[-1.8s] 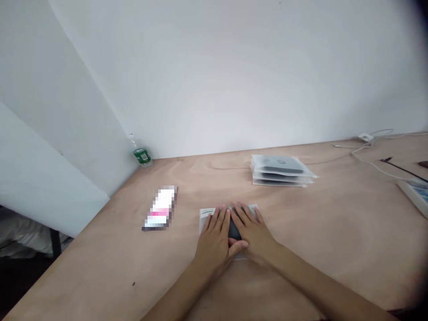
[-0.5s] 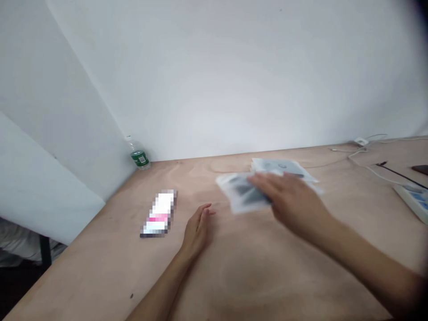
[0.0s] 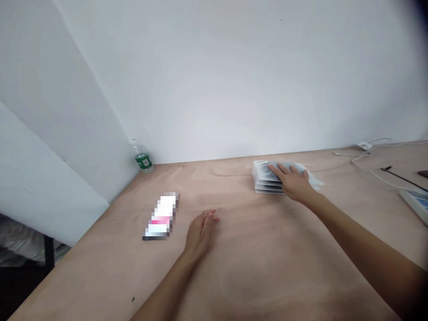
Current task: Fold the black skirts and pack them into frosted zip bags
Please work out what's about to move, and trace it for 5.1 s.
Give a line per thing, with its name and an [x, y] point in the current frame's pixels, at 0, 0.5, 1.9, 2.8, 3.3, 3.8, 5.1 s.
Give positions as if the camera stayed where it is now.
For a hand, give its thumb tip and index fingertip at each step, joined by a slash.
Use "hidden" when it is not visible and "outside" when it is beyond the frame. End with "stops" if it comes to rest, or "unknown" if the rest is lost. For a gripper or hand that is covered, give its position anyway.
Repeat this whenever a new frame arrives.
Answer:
frosted zip bag: [281, 173] [281, 173] [282, 171] [282, 171] [282, 171] [283, 171] [241, 273]
black skirt: [281, 171] [281, 172] [284, 171] [284, 171] [284, 171] [283, 171] [238, 274]
left hand: [211, 213]/[218, 214] [212, 216]/[220, 217] [230, 240]/[234, 226] [230, 240]/[234, 226] [230, 240]/[233, 229] [230, 239]/[234, 229] [218, 220]/[215, 230]
right hand: [287, 181]/[271, 167] [281, 186]/[267, 172] [235, 233]/[227, 221] [234, 234]/[226, 222] [295, 181]/[289, 186] [292, 181]/[291, 185] [228, 225]/[234, 230]

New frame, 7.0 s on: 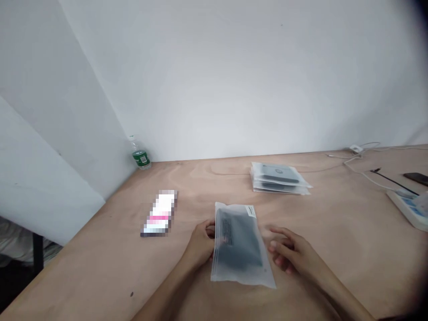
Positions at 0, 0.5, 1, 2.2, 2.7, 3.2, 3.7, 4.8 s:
frosted zip bag: [239, 244] [291, 247] [324, 231] [338, 238] stops
black skirt: [238, 243] [237, 250] [239, 247] [241, 246] [250, 248] [233, 253] [235, 258] [240, 273]
left hand: [228, 241]/[226, 227] [226, 244]/[225, 229] [233, 240]/[224, 220] [223, 250]/[219, 246] [221, 275]/[225, 266] [176, 277]/[174, 266] [164, 277]/[169, 266] [207, 228]/[208, 210]
right hand: [272, 244]/[268, 230] [317, 237]/[313, 228] [312, 240]/[309, 226] [254, 249]/[245, 238] [291, 256]/[290, 229] [293, 254]/[290, 234] [317, 267]/[314, 271] [279, 215]/[273, 197]

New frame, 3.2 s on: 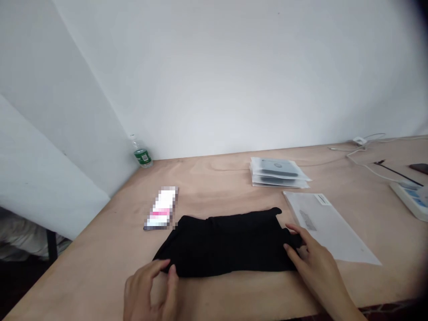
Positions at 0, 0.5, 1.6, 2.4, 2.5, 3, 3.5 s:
black skirt: [229, 244] [231, 249] [236, 263] [231, 260] stops
left hand: [174, 266]/[172, 256] [164, 266]/[169, 256] [205, 221]/[206, 204] [220, 213]/[214, 201] [215, 204]/[212, 196] [212, 223]/[213, 223] [210, 251]/[214, 257]
right hand: [289, 245]/[287, 226] [310, 256]/[308, 260] [275, 208]/[270, 190] [247, 236]/[253, 211] [246, 243]/[249, 215] [244, 264]/[240, 229] unknown

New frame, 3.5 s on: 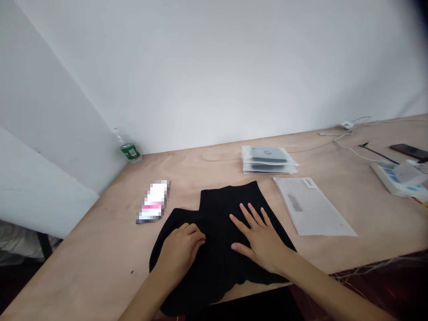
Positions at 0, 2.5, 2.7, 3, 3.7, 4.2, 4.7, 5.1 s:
black skirt: [219, 243] [237, 237] stops
frosted ROCKBROS zip bag: [267, 154] [267, 154] [260, 169] [245, 200] [241, 253] [222, 204] [239, 216] [237, 226]
black skirt: hidden hidden hidden [245, 200] [239, 251] [222, 207] [241, 218] [235, 227]
left hand: [202, 237]/[206, 243] [230, 258]/[234, 227] [232, 260]/[235, 227] [200, 206]/[200, 192] [218, 201]/[213, 210] [189, 194]/[191, 197] [207, 208]/[206, 203] [228, 215]/[225, 217]

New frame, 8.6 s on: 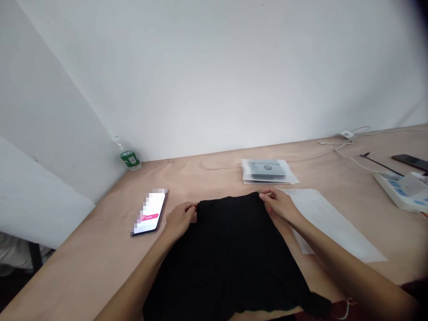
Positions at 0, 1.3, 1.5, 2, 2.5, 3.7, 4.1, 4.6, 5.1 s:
black skirt: [231, 254] [229, 262] [228, 262] [224, 263] stops
frosted ROCKBROS zip bag: [268, 169] [268, 169] [268, 169] [268, 169] [268, 169] [267, 171] [241, 183] [246, 288] [235, 281]
black skirt: hidden hidden hidden hidden hidden hidden [242, 182] [246, 282] [235, 274]
left hand: [198, 209]/[204, 210] [167, 283]/[172, 280] [161, 293]/[166, 279] [207, 267]/[200, 235] [223, 211]/[218, 200] [214, 214]/[208, 200] [201, 200]/[202, 194] [224, 216]/[221, 229] [214, 217]/[211, 230]
right hand: [262, 197]/[260, 196] [295, 253]/[296, 264] [301, 257]/[295, 274] [251, 272]/[249, 233] [227, 209]/[233, 195] [254, 175]/[253, 174] [256, 182]/[251, 180] [241, 230]/[248, 234] [239, 233]/[253, 244]

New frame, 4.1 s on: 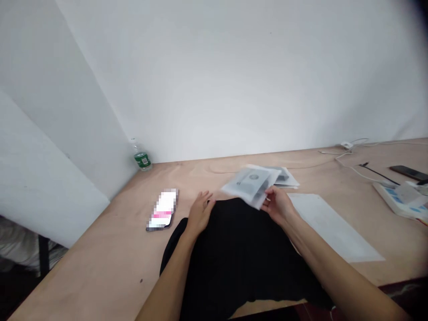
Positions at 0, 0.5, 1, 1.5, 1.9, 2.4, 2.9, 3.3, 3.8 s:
frosted ROCKBROS zip bag: [251, 185] [261, 269] [253, 261] [238, 223] [259, 219] [254, 231] [331, 224] [341, 224] [341, 224]
black skirt: [251, 185] [258, 270] [249, 263] [234, 225] [254, 221] [247, 235] [232, 226] [244, 227] [247, 229]
left hand: [214, 199]/[213, 194] [237, 212]/[234, 225] [229, 212]/[225, 224] [203, 205]/[205, 209] [216, 218]/[215, 212] [242, 227]/[239, 220] [213, 221]/[226, 215] [223, 231]/[247, 227] [229, 230]/[220, 208]
right hand: [263, 185]/[259, 183] [252, 225]/[259, 230] [252, 227]/[264, 237] [271, 210]/[264, 214] [267, 219]/[262, 208] [272, 208]/[262, 208] [336, 196]/[342, 200] [281, 214]/[272, 209] [269, 220]/[263, 211]

